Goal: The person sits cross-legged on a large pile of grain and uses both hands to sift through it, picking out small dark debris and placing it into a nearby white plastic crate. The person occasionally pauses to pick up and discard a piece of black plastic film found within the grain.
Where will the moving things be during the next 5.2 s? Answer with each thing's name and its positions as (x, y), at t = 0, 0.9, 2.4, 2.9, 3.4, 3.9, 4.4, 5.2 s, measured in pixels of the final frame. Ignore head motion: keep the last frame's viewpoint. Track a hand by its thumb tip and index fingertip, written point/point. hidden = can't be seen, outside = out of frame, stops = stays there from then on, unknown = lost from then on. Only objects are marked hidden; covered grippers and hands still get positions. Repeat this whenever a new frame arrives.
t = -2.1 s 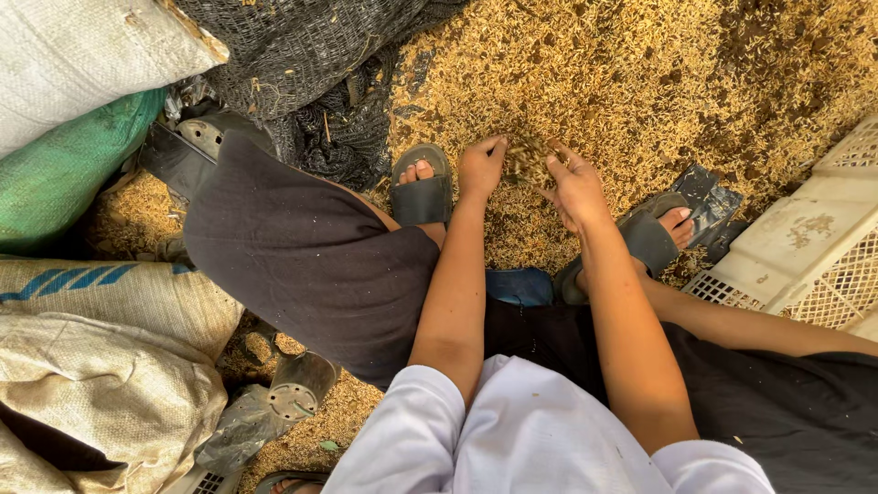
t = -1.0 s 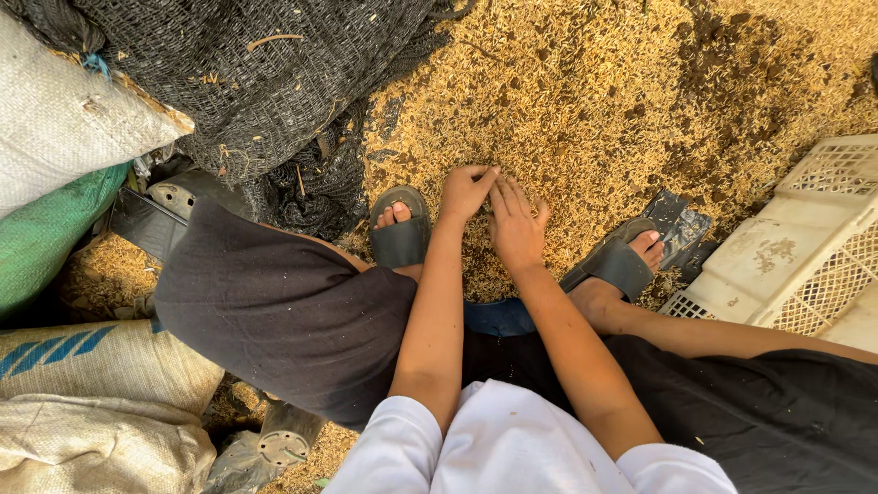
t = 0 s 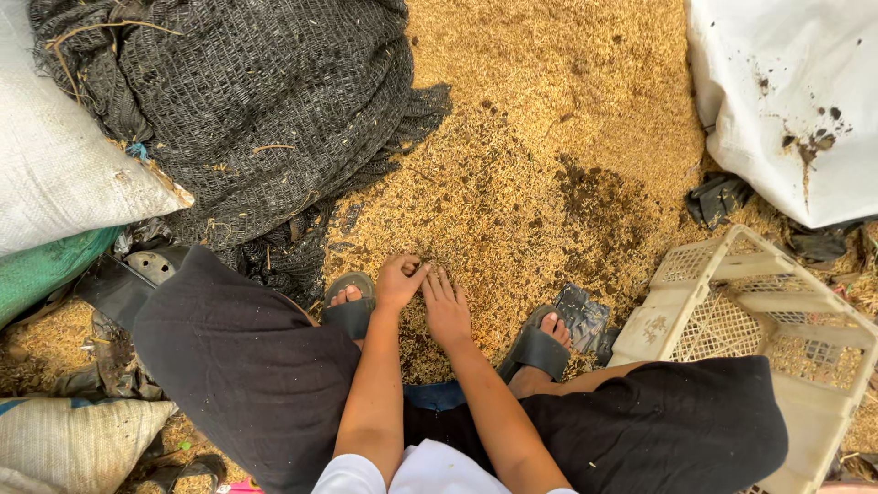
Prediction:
small black polybag filled with rice husks: (423, 272) hidden (428, 281) (387, 277) (398, 271) (453, 281) stops
left hand: (428, 261)/(415, 259) (425, 250)/(418, 257) (421, 276)/(412, 260) (369, 276)/(363, 269) (382, 271)/(377, 261) (438, 275)/(432, 269) (445, 269)/(444, 263) (427, 261)/(422, 247)
right hand: (431, 305)/(425, 273) (426, 312)/(421, 264) (449, 275)/(464, 238) (429, 290)/(437, 261) (432, 292)/(431, 291) (470, 269)/(470, 263) (464, 271)/(470, 253) (473, 275)/(472, 269)

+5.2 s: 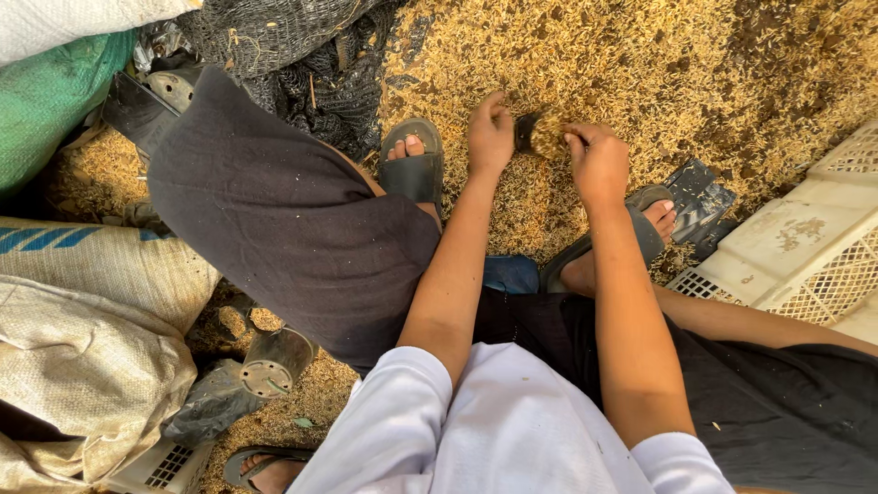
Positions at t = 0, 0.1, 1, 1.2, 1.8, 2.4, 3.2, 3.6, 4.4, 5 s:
small black polybag filled with rice husks: (540, 134) (540, 135) (535, 132) (528, 128) (539, 133) (535, 141) (517, 129) (528, 124) (506, 139) (524, 144)
left hand: (508, 107)/(502, 88) (494, 118)/(480, 100) (498, 113)/(494, 109) (499, 119)/(490, 113) (536, 117)/(533, 112) (530, 120)/(527, 113) (501, 138)/(498, 106) (510, 106)/(503, 90) (489, 127)/(495, 117) (534, 146)/(517, 126)
right hand: (566, 134)/(566, 125) (577, 128)/(577, 123) (556, 131)/(563, 101) (548, 124)/(550, 101) outside (537, 186)/(530, 161) (559, 128)/(548, 103) (554, 121)/(564, 108) (518, 149)/(526, 133) (530, 182)/(547, 146)

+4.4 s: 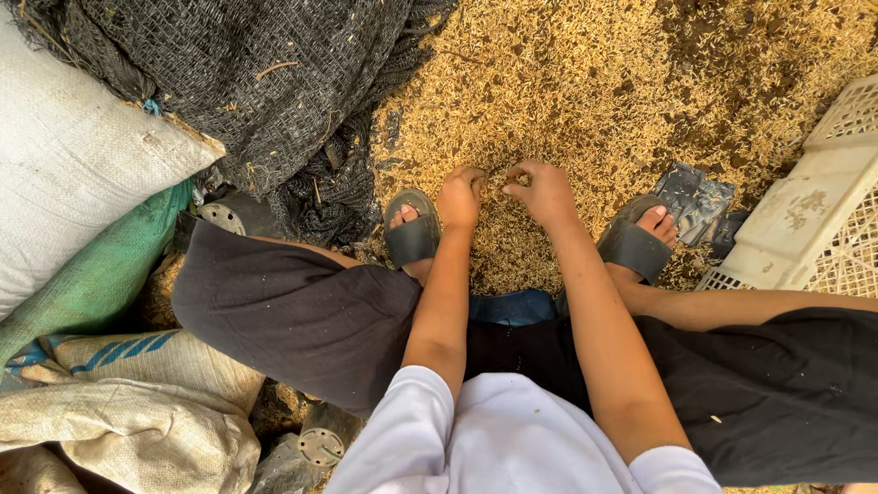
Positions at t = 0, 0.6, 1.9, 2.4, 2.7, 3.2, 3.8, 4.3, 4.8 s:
small black polybag filled with rice husks: (495, 187) (511, 187) (517, 183) (511, 180) (512, 188) (520, 187) (522, 180) (524, 175) (508, 182)
left hand: (480, 179)/(483, 170) (521, 186)/(502, 173) (509, 176)/(506, 171) (491, 162)/(491, 154) (503, 170)/(506, 162) (514, 171)/(518, 162) (517, 160)/(519, 151) (515, 178)/(509, 155) (503, 174)/(493, 189)
right hand: (505, 192)/(511, 177) (531, 218)/(539, 183) (528, 182)/(531, 169) (519, 199)/(544, 160) (501, 213)/(517, 171) (511, 241)/(518, 181) (533, 212)/(521, 159) (549, 189)/(555, 163) (523, 221)/(511, 181)

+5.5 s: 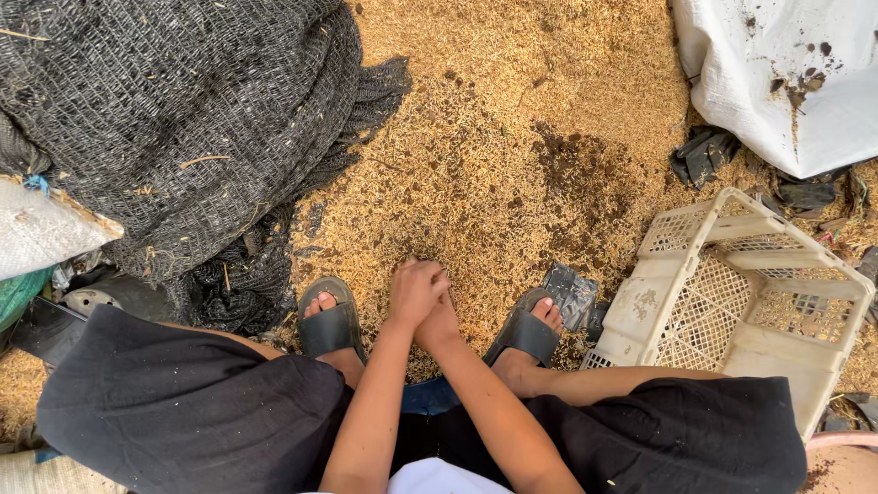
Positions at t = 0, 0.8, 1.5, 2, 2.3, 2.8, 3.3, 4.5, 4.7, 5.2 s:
left hand: (440, 274)/(435, 285) (420, 282)/(424, 304) (428, 283)/(428, 298) (421, 264)/(408, 261) (419, 269)/(405, 272) (424, 260)/(416, 250) (422, 265)/(418, 260) (409, 296)/(385, 279) (405, 266)/(394, 251) (408, 265)/(398, 262)
right hand: (418, 316)/(412, 287) (426, 289)/(425, 283) (435, 299)/(429, 288) (438, 265)/(439, 260) (467, 265)/(480, 249) (448, 275)/(451, 260) (455, 280)/(461, 260) (447, 289)/(454, 271) (452, 269)/(456, 261) (437, 284)/(444, 263)

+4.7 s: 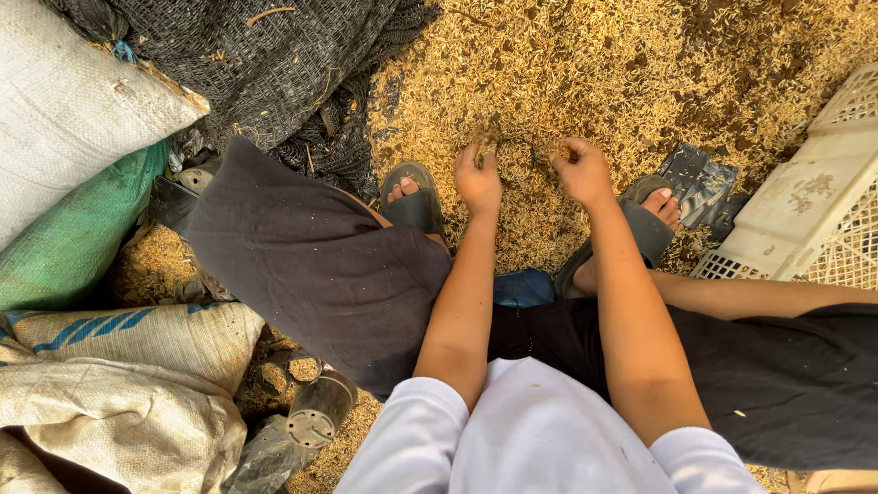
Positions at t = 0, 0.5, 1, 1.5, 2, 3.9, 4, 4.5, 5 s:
small black polybag filled with rice husks: (516, 158) (511, 157) (521, 164) (510, 154) (513, 159) outside outside (814, 341) (799, 338)
left hand: (493, 148)/(481, 131) (496, 147)/(485, 145) (496, 143)/(488, 159) (483, 144)/(490, 161) (514, 141)/(500, 130) (471, 131)/(486, 131) (465, 129)/(481, 128) (452, 149)/(461, 147) (442, 165)/(446, 164)
right hand: (548, 151)/(553, 142) (529, 169)/(538, 144) (556, 147)/(558, 134) (504, 186)/(495, 161) (497, 220)/(525, 154) outside outside (805, 308)/(791, 324) (760, 316)/(781, 326)

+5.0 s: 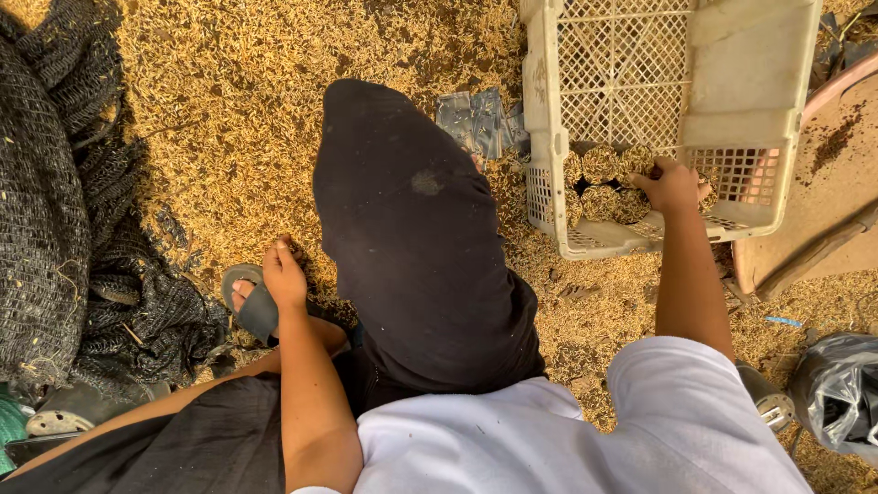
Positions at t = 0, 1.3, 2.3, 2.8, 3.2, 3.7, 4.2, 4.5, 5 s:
flat empty black polybag: hidden hidden (269, 125) (245, 154) (243, 146) (279, 132) (288, 141) (282, 146) (297, 115)
left hand: (278, 238)/(287, 232) (306, 208)/(274, 199) (251, 142)/(252, 136) (225, 166)/(243, 161) (214, 161)/(220, 151) (254, 146)/(256, 136) (242, 148)/(246, 138) (250, 156)/(244, 146) (314, 129)/(301, 119)
right hand: (624, 176)/(647, 171) (468, 48)/(480, 36) unknown

